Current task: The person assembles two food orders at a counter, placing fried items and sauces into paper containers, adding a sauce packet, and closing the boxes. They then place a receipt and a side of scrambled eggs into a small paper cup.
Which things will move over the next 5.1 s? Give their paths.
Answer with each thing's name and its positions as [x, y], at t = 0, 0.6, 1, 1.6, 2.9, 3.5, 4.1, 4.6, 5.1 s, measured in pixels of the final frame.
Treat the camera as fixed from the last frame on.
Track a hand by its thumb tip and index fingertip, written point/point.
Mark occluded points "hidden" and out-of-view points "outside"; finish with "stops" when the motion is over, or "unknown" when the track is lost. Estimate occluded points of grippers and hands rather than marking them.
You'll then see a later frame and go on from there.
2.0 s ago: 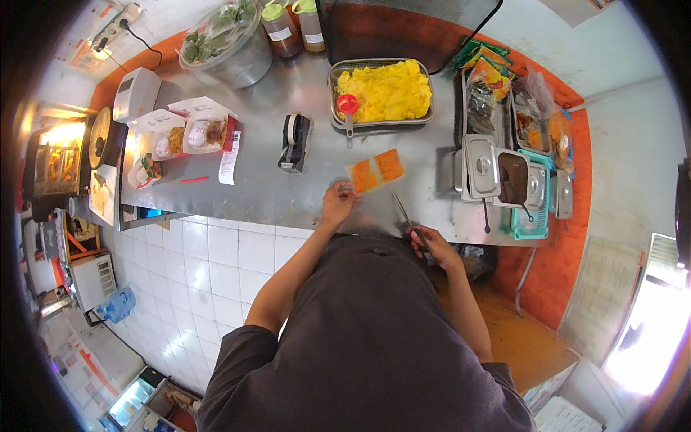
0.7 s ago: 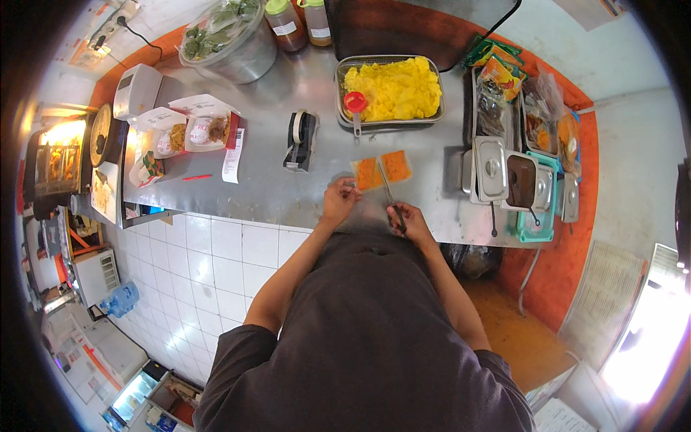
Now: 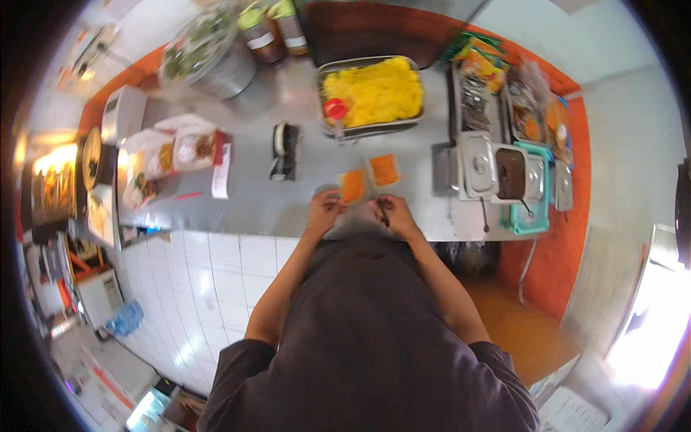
orange sauce packet: [352, 186] [491, 174] [544, 134] [529, 122] hidden hidden hidden hidden hidden
orange sauce packet: [384, 170] [384, 170] [384, 170] [384, 170] [169, 153] [154, 147] stops
black-handled scissors: [377, 199] [469, 270] [504, 275] [485, 251] [408, 198] [405, 203] stops
left hand: [341, 201]/[340, 193] [512, 183]/[514, 172] [563, 140]/[559, 132] [348, 173]/[339, 171] [157, 160]/[153, 152] [213, 190]/[208, 183] [223, 198]/[216, 187] [210, 195]/[207, 185] [186, 177]/[183, 175]
right hand: [372, 205]/[373, 208] [458, 279]/[454, 282] [491, 281]/[485, 282] [480, 266]/[480, 258] [407, 215]/[413, 209] [363, 227]/[363, 220] [344, 230]/[345, 226] [243, 173]/[246, 167] [229, 147]/[234, 133]

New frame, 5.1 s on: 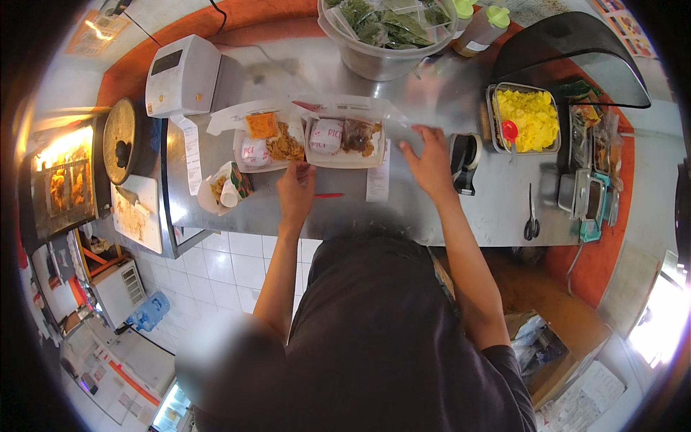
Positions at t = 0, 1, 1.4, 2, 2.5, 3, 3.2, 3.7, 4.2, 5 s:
red takeaway box: [345, 138] [345, 138] [345, 138] [345, 138] [345, 138] [345, 138] [345, 138] [373, 122] [375, 126] [376, 140]
red pen: [327, 195] [383, 210] [415, 188] [400, 178] [402, 191] [404, 197] [412, 173] [423, 158] [436, 141] [436, 141]
left hand: [313, 169]/[306, 166] [383, 196]/[379, 189] [377, 204]/[376, 191] [369, 207]/[371, 196] [369, 208]/[373, 194] [367, 207]/[373, 192] [356, 154]/[360, 132] [351, 148]/[354, 117] [360, 152]/[346, 108] [349, 169]/[352, 138]
right hand: [407, 145]/[414, 130] [389, 204]/[386, 187] [401, 178]/[401, 180] [389, 170]/[389, 170] [390, 184]/[390, 184] [396, 191]/[395, 187] [423, 175]/[426, 158] [408, 156]/[401, 125] [396, 146]/[409, 122] [398, 170]/[400, 137]

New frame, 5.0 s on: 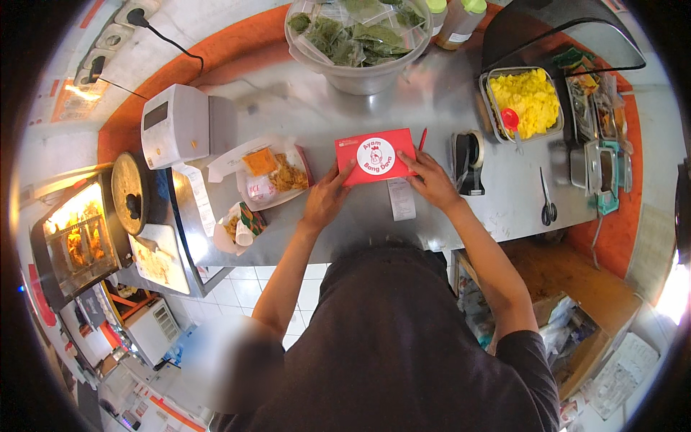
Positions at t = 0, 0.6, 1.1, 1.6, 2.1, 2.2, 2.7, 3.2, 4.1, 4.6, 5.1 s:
red takeaway box: [376, 157] [375, 153] [379, 150] [383, 152] [380, 160] [390, 158] stops
red takeaway box: [273, 175] [273, 175] [273, 175] [273, 175] [273, 175] [273, 175] [282, 176] [304, 182] [344, 223] [343, 224] [342, 218]
left hand: [355, 190]/[351, 158] [378, 179]/[377, 148] [379, 174]/[379, 146] [392, 177]/[383, 149] [372, 184]/[368, 152] [316, 173]/[305, 144] [285, 211]/[258, 179] [310, 216]/[273, 191] [339, 264]/[307, 230] [336, 256]/[316, 231] [332, 250]/[318, 228]
right hand: [404, 182]/[399, 149] [463, 182]/[470, 170] [467, 205]/[465, 207] [399, 180]/[401, 182] [398, 184]/[407, 185] [386, 179]/[395, 174] [311, 194]/[290, 167] [325, 196]/[318, 162] [375, 244]/[363, 206] [375, 242]/[366, 211] [378, 236]/[364, 207]

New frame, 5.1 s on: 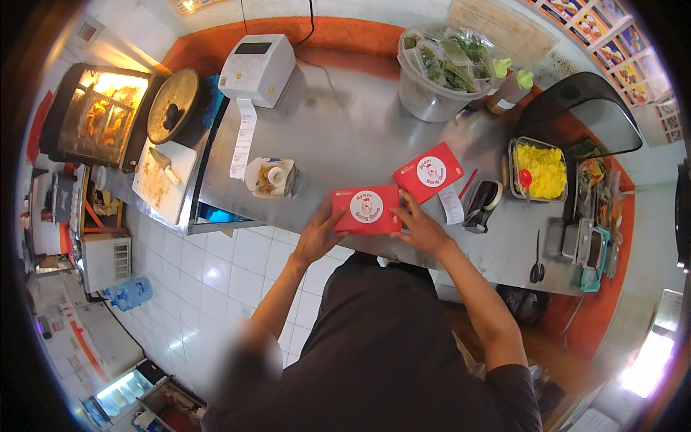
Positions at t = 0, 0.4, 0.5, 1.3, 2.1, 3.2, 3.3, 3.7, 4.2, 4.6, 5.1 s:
red takeaway box: [366, 210] [364, 210] [365, 207] [372, 207] [363, 203] [443, 162] stops
white paper receipt: [451, 204] [451, 204] [451, 204] [451, 204] [451, 204] [444, 219] [449, 221] [440, 164] stops
left hand: [346, 234]/[344, 207] [344, 235]/[356, 211] [344, 233]/[356, 211] [367, 229]/[367, 201] [369, 221]/[352, 193] [442, 188]/[437, 152] [440, 191]/[436, 157] [443, 182]/[434, 154] [446, 184]/[432, 161] stops
right hand: [392, 235]/[390, 206] [390, 233]/[382, 209] [390, 230]/[382, 208] [436, 225]/[440, 213] [469, 239]/[472, 243] [450, 216]/[450, 212] [457, 223]/[455, 216] [455, 175]/[450, 166] [485, 229]/[483, 230] [471, 246]/[469, 250] [477, 198]/[480, 201]

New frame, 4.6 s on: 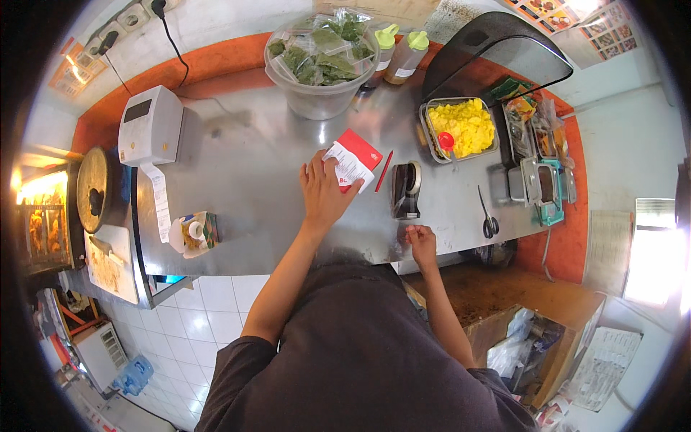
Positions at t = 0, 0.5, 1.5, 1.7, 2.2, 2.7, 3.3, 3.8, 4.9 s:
red takeaway box: [347, 162] [344, 162] [348, 162] [350, 161] [339, 164] [345, 171] [343, 180] stops
white paper receipt: [195, 230] [195, 230] [195, 230] [195, 230] [195, 230] [195, 230] [193, 239] [191, 247] [200, 238]
small paper food cup: [193, 234] [193, 234] [193, 234] [193, 234] [193, 234] [193, 234] [192, 232] [177, 244] [184, 240]
left hand: [359, 182]/[334, 160] [361, 183]/[334, 160] [361, 185]/[332, 155] [362, 184]/[332, 150] [365, 184]/[327, 144] [338, 185]/[304, 182] [210, 232]/[205, 226] [190, 243]/[190, 229] [187, 229]/[167, 201]
right hand: [410, 226]/[411, 229] [396, 183]/[401, 184] [420, 231]/[416, 233] [414, 235]/[415, 236] [347, 179]/[356, 175] [365, 157]/[367, 151] [365, 194]/[366, 183] [204, 254]/[201, 234] [222, 250]/[213, 218]

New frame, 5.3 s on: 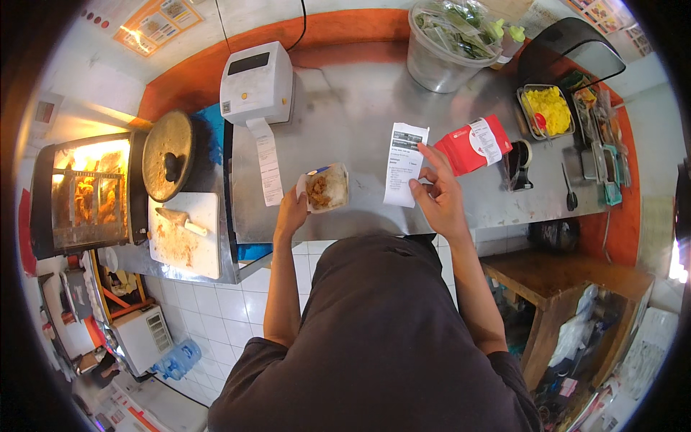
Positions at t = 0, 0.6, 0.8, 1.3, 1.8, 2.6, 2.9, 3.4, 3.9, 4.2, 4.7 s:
white paper receipt: [405, 164] [407, 204] [408, 199] stops
small paper food cup: [324, 189] [395, 169] [400, 170] [400, 171] [400, 171] [397, 168] [392, 170] stops
small plastic bag of greens: hidden hidden hidden [467, 19] [468, 20] [397, 160] stops
red scoop: [540, 121] [540, 121] [540, 121] [540, 121] [540, 121] [540, 121] [540, 121] [542, 105] [535, 128] [537, 127] [538, 123]
left hand: [305, 190]/[301, 182] [376, 171]/[372, 166] [381, 172]/[375, 163] [356, 179]/[352, 171] [342, 165]/[337, 154] [394, 178]/[394, 166] [476, 175]/[476, 161] [541, 155]/[526, 142] [539, 151]/[529, 136] [538, 149]/[526, 132] [533, 134]/[532, 110]
right hand: [414, 184]/[419, 145] [413, 201]/[421, 172] [429, 184]/[432, 167] [459, 32]/[465, 20] [469, 23]/[471, 21] [501, 140]/[500, 139] [539, 139]/[542, 139] [544, 122]/[541, 117] [538, 136]/[536, 137] stops

